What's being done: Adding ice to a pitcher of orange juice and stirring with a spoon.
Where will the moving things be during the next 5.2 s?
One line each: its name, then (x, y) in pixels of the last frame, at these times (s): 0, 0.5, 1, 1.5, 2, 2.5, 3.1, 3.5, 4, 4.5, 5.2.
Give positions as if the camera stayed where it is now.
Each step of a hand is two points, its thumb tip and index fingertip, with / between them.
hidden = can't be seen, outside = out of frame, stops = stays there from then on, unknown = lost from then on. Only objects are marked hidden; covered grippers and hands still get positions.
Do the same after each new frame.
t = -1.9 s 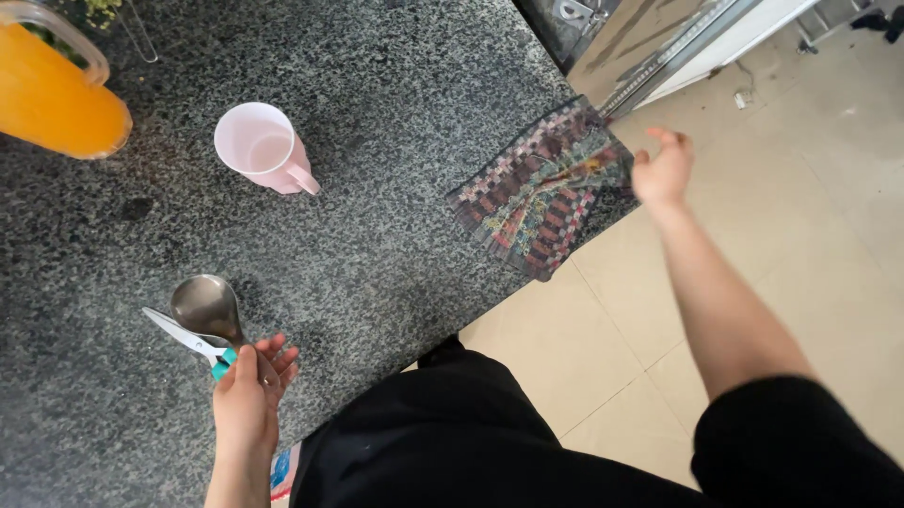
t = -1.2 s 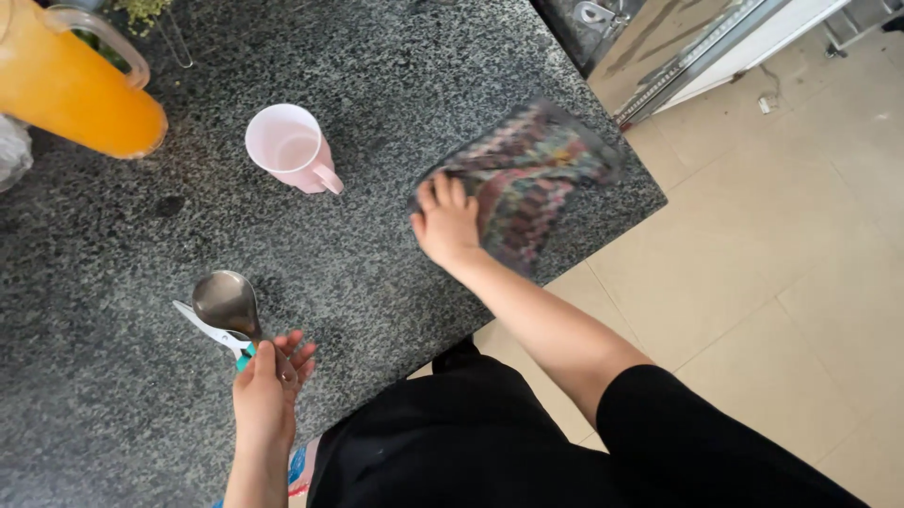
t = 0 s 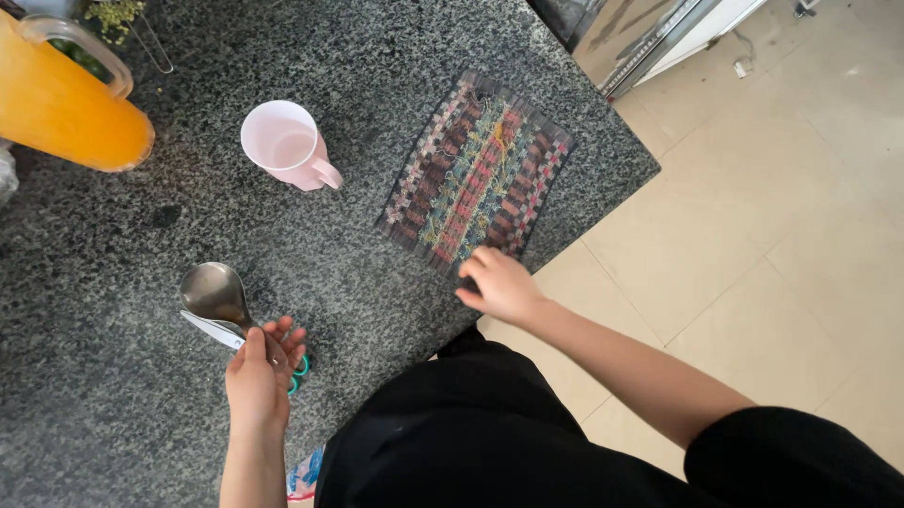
large metal spoon: (234, 313) (229, 323) (235, 326) (224, 346) (213, 359) (212, 350) (227, 323) (235, 323) (216, 345) (124, 431) (85, 466)
multicolored woven cloth: (475, 175) (481, 153) (499, 149) (495, 158) (487, 140) (492, 150) (494, 147) (500, 143) stops
left hand: (253, 332)/(271, 328) (247, 339)/(266, 334) (257, 342)/(276, 337) (245, 362)/(263, 355) (233, 372)/(256, 362) (232, 364)/(250, 356) (245, 338)/(263, 334) (253, 338)/(272, 333) (240, 360)/(263, 350) (163, 449)/(202, 424) (122, 484)/(161, 461)
right hand: (462, 290)/(468, 276) (486, 222)/(487, 223) (554, 134)/(554, 125) (495, 109)/(507, 101) (484, 66)/(484, 63) (557, 124)/(557, 119) (569, 133)/(573, 140) (572, 139)/(585, 128) (436, 125)/(444, 94) (115, 75)/(92, 4) (73, 150)/(98, 133)

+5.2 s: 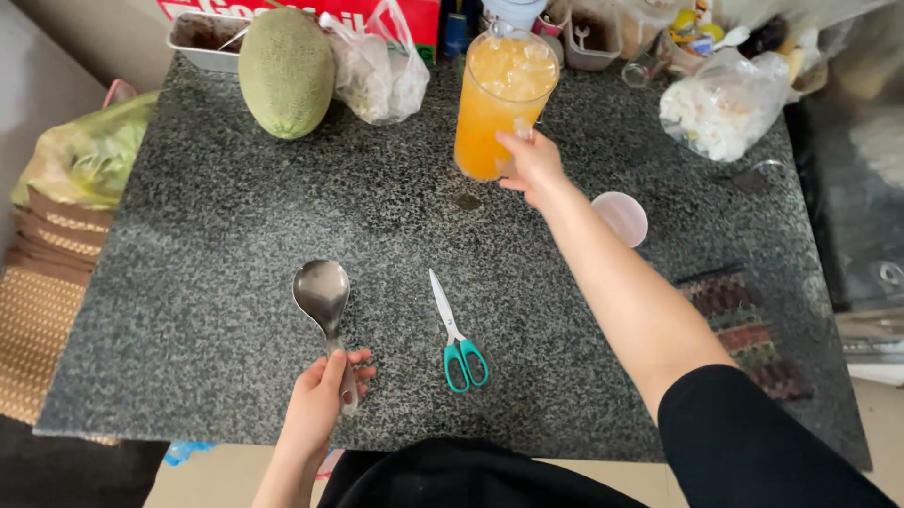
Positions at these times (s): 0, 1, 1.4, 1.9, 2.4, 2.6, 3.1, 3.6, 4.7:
large metal spoon: (328, 320) (386, 296) (434, 287) (489, 286) (509, 311) (528, 314) (554, 336) (586, 385) outside
clear pitcher of iced orange juice: (503, 107) (552, 262) (624, 329) (826, 333) (831, 323) (821, 327) (807, 323) (793, 331) (793, 331)
left hand: (337, 354)/(364, 360) (387, 329)/(404, 336) (432, 318)/(447, 329) (490, 318)/(502, 328) (513, 343)/(524, 353) (531, 346)/(542, 355) (558, 369)/(569, 375) (587, 424)/(597, 437) outside
right hand: (502, 135)/(507, 132) (579, 319)/(584, 293) (657, 398)/(659, 373) (853, 407)/(862, 400) (868, 388)/(880, 387) (856, 387)/(860, 393) (827, 402)/(832, 394) (680, 452)/(664, 448) outside

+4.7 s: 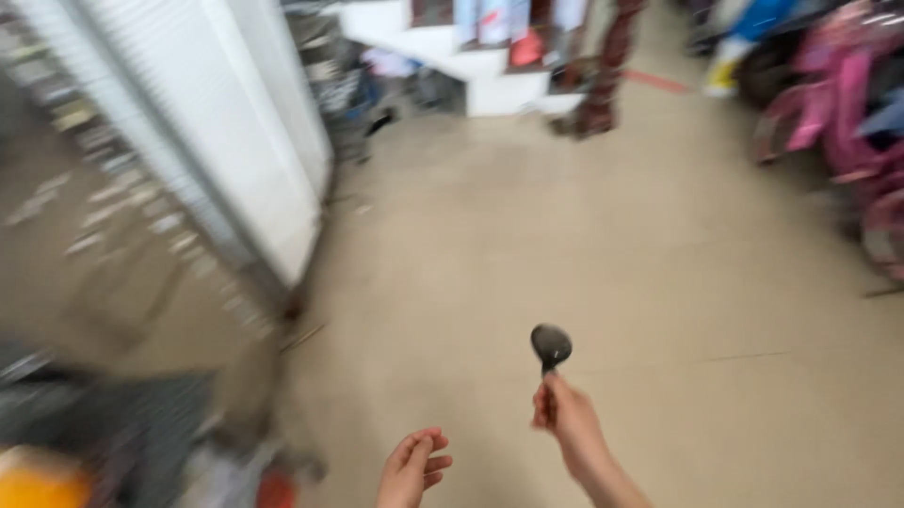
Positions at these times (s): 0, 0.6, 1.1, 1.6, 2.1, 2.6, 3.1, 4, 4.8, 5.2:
large metal spoon: (549, 364) (752, 273) (837, 153) (830, 65) outside outside outside outside outside outside
left hand: (427, 441)/(439, 436) (595, 295)/(601, 297) (708, 146)/(710, 147) (708, 83)/(705, 89) (672, 30)/(667, 37) outside outside outside outside outside
right hand: (554, 377)/(541, 401) (770, 285)/(751, 297) (856, 168)/(835, 176) (836, 68)/(827, 79) outside/(780, 5) outside outside outside outside outside

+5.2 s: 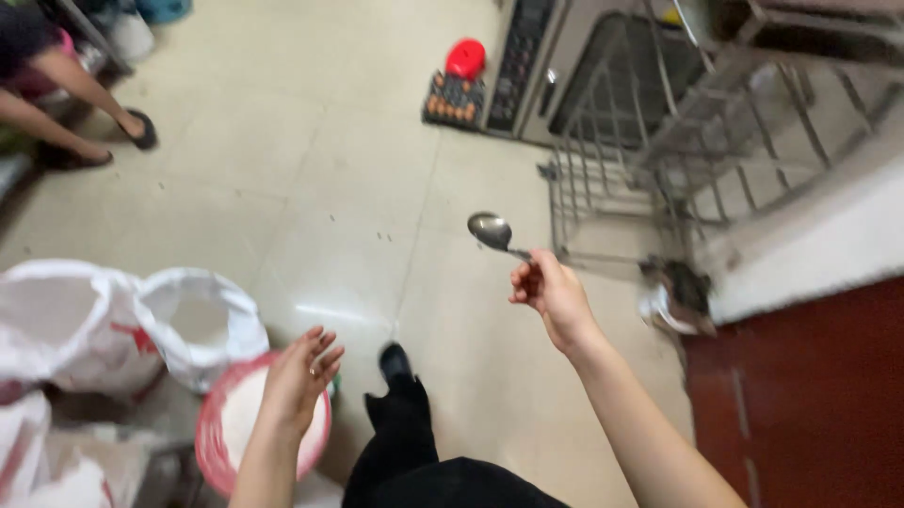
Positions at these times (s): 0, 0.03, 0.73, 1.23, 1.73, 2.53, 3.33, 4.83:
large metal spoon: (507, 247) (499, 223) outside outside outside outside hidden hidden
left hand: (314, 337)/(323, 324) (306, 317)/(315, 306) outside outside outside outside outside (459, 93)/(458, 110)
right hand: (540, 249)/(523, 271) (530, 226)/(514, 249) outside outside outside outside outside (449, 73)/(467, 68)

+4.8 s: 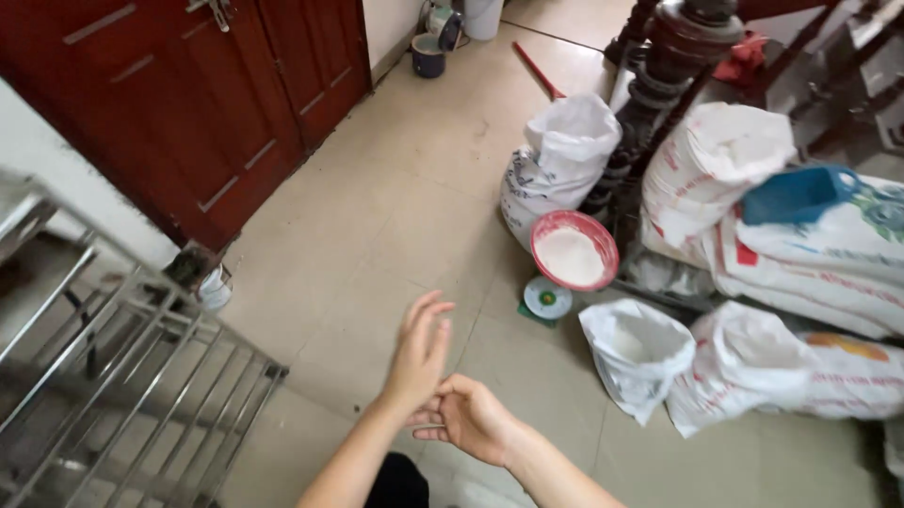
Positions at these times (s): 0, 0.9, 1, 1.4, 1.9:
left hand: (446, 326)/(452, 310) (459, 57)/(457, 57) (461, 42)/(458, 41) (462, 3)/(461, 6) outside
right hand: (442, 389)/(411, 400) (522, 84)/(519, 85) (523, 58)/(520, 60) (518, 5)/(515, 9) outside

